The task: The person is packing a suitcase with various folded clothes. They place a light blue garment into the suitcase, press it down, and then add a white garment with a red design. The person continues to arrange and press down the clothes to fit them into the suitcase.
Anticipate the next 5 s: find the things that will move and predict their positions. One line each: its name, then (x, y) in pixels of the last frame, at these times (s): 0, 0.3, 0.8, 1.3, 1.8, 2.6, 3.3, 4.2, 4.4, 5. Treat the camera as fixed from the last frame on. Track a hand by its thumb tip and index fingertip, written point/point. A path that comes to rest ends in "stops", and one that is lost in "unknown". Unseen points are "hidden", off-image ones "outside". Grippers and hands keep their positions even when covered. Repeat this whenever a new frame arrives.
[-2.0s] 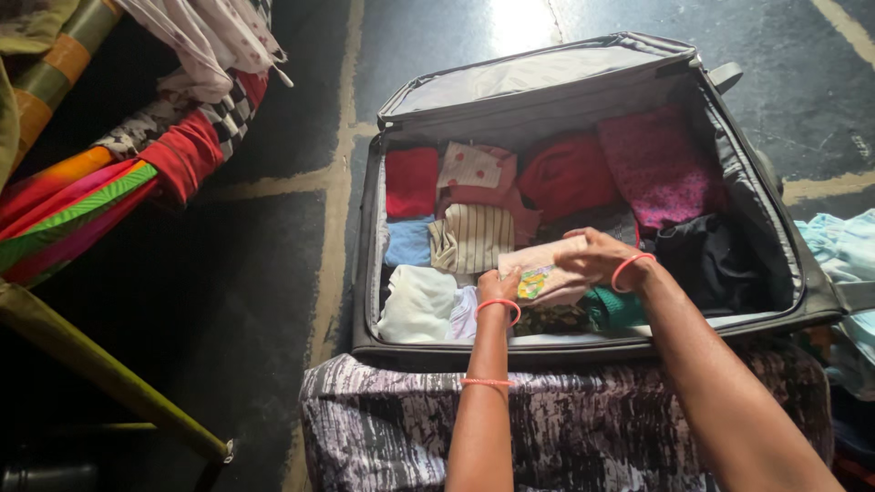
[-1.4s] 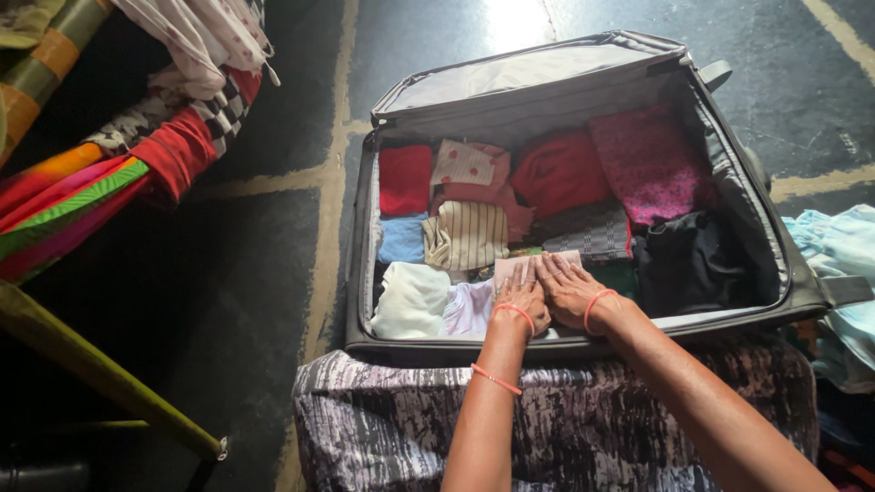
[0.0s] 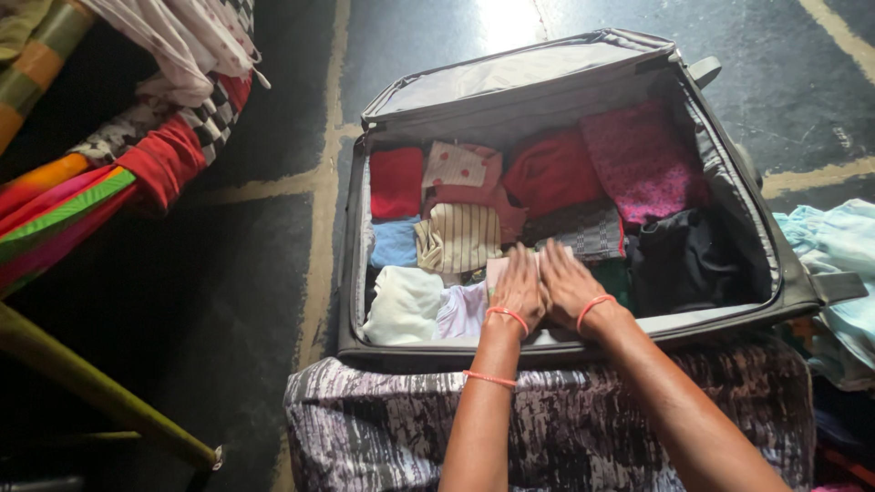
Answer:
folded pale pink garment with colorful print: (533, 280) (533, 277) (531, 271) (534, 276) (534, 275) (537, 276) (537, 280) (539, 271) (533, 263) (530, 255)
left hand: (543, 282)/(521, 247) (531, 291)/(503, 261) (538, 289)/(523, 254) (516, 276)/(487, 249) (523, 297)/(493, 270) (540, 317)/(518, 270) (528, 299)/(497, 261) (522, 273)/(500, 243) (538, 283)/(524, 248) (527, 260)/(509, 225)
right hand: (543, 280)/(550, 245) (549, 289)/(571, 257) (550, 298)/(541, 258) (558, 273)/(571, 237) (574, 297)/(586, 266) (557, 288)/(569, 244) (556, 285)/(578, 255) (560, 281)/(568, 246) (546, 291)/(540, 252) (545, 260)/(544, 225)

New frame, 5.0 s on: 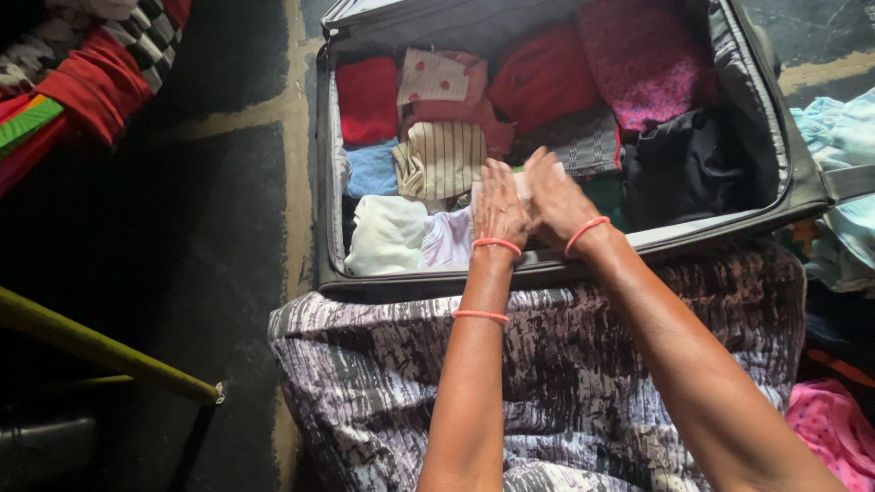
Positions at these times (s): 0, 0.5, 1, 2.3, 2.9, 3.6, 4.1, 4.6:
folded pale pink garment with colorful print: (522, 195) (519, 203) (523, 196) (521, 195) (519, 181) (522, 173) (531, 164) (523, 175)
left hand: (519, 202)/(499, 164) (508, 212)/(471, 192) (527, 216)/(504, 183) (526, 215)/(511, 176) (521, 195)/(496, 152) (531, 196)/(510, 152) (507, 172)/(483, 128) (491, 185)/(459, 162)
right hand: (539, 201)/(538, 162) (544, 215)/(564, 182) (534, 215)/(545, 178) (534, 221)/(530, 178) (537, 205)/(525, 169) (541, 201)/(532, 156) (547, 187)/(548, 135) (556, 179)/(580, 150)

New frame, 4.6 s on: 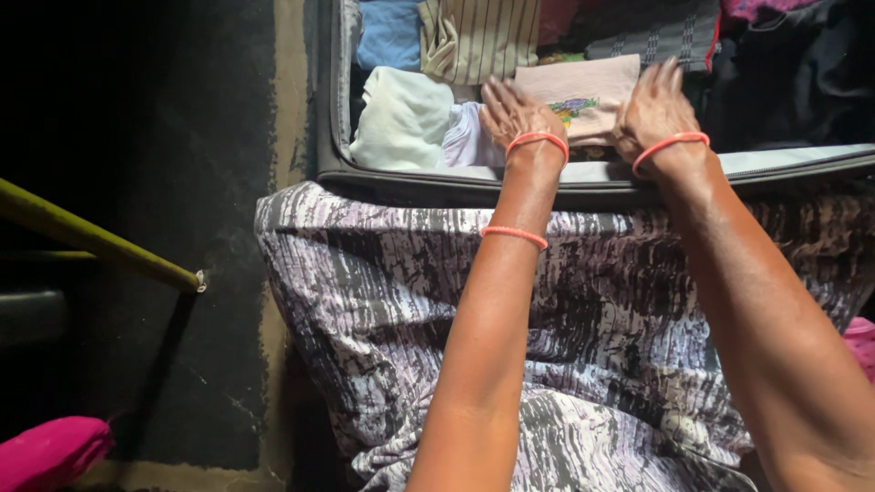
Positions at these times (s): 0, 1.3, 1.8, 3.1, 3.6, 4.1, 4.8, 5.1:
left hand: (541, 108)/(506, 76) (543, 125)/(503, 97) (564, 134)/(528, 96) (566, 161)/(558, 139) (580, 141)/(560, 101) (543, 113)/(509, 71) (550, 122)/(513, 87) (565, 155)/(559, 149)
right hand: (619, 108)/(654, 73) (621, 119)/(655, 84) (599, 140)/(619, 141) (603, 148)/(603, 122) (593, 139)/(583, 117) (621, 127)/(639, 106) (622, 128)/(636, 106) (609, 159)/(614, 151)

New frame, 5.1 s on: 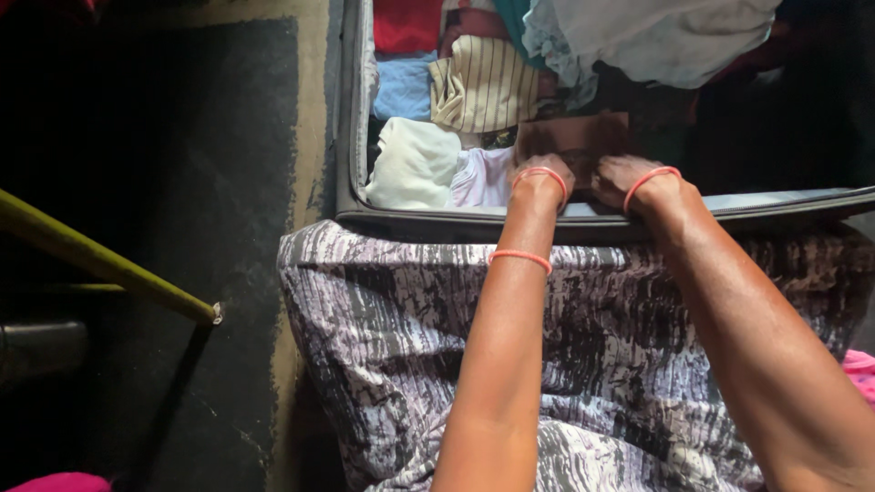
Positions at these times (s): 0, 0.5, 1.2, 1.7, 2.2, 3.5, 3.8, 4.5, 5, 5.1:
folded pale pink garment with colorful print: (574, 148) (577, 149) (592, 132) (860, 128) hidden outside stops
light blue garment: (649, 37) (649, 37) (649, 37) (649, 37) (649, 37) (649, 37) outside (605, 33) (638, 92) (611, 109)
left hand: (564, 186)/(558, 181) (546, 156)/(524, 140) (537, 152)/(519, 132) (574, 175)/(569, 161) (554, 179)/(555, 158) (554, 187)/(551, 173) (555, 192)/(548, 184) (563, 145)/(506, 114) (564, 129)/(527, 120) (545, 136)/(502, 127)
right hand: (606, 190)/(610, 183) (607, 149)/(629, 156) (612, 125)/(634, 106) outside unknown

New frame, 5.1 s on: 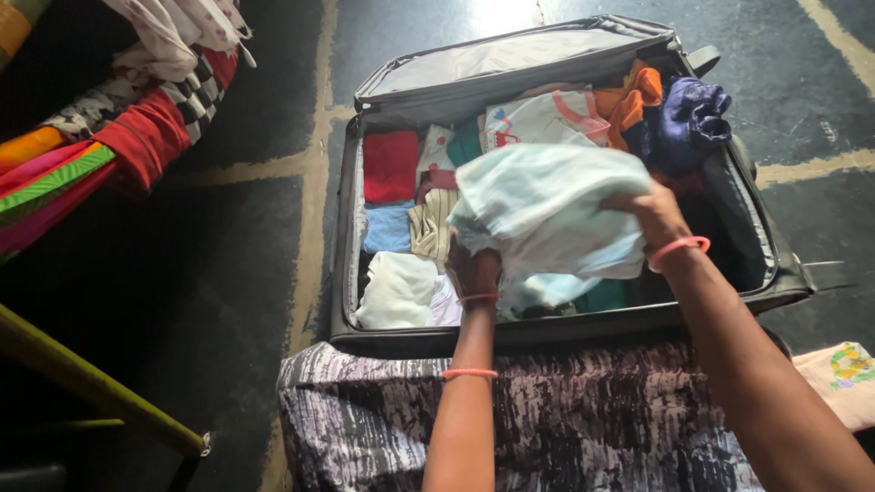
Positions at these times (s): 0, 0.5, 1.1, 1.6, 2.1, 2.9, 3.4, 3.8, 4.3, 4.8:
light blue garment: (550, 219) (544, 249) (547, 249) (545, 259) (543, 257) (542, 256) (542, 251) (542, 254) (540, 249) (543, 247)
left hand: (503, 239)/(468, 232) (534, 258)/(523, 220) (512, 233)/(494, 206) (505, 254)/(477, 239) (527, 260)/(522, 226) (526, 266)/(518, 232) (514, 245)/(495, 209) (504, 258)/(484, 229) (536, 254)/(529, 222) (512, 239)/(485, 210)
right hand: (611, 209)/(606, 195) (539, 252)/(530, 214) (594, 216)/(586, 202) (587, 242)/(609, 228) (541, 265)/(542, 226) (552, 264)/(546, 228) (568, 231)/(560, 206) (586, 253)/(588, 224) (551, 254)/(554, 220) (571, 223)/(577, 191)

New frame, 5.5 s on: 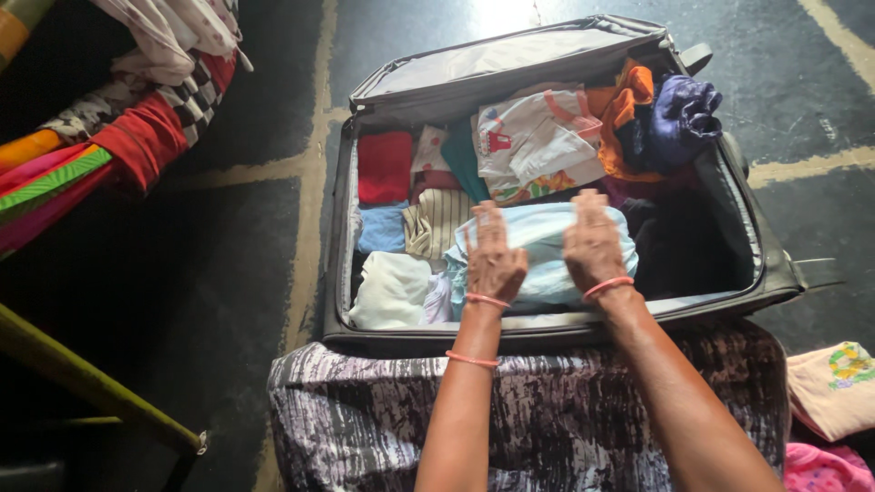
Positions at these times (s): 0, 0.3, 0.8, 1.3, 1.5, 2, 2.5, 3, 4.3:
light blue garment: (541, 254) (538, 257) (541, 256) (541, 255) (541, 258) (541, 254) (538, 255) (536, 259) (555, 225)
left hand: (518, 252)/(491, 212) (523, 263)/(509, 234) (528, 246)/(520, 211) (495, 249)/(465, 224) (527, 249)/(516, 215) (493, 254)/(465, 233) (513, 259)/(493, 234) (499, 259)/(459, 264) (489, 226)/(518, 223)
right hand: (570, 235)/(582, 202) (555, 262)/(565, 230) (556, 249)/(557, 215) (589, 236)/(610, 218) (554, 248)/(558, 216) (586, 239)/(606, 226) (557, 256)/(571, 227) (578, 243)/(604, 256) (598, 226)/(573, 216)

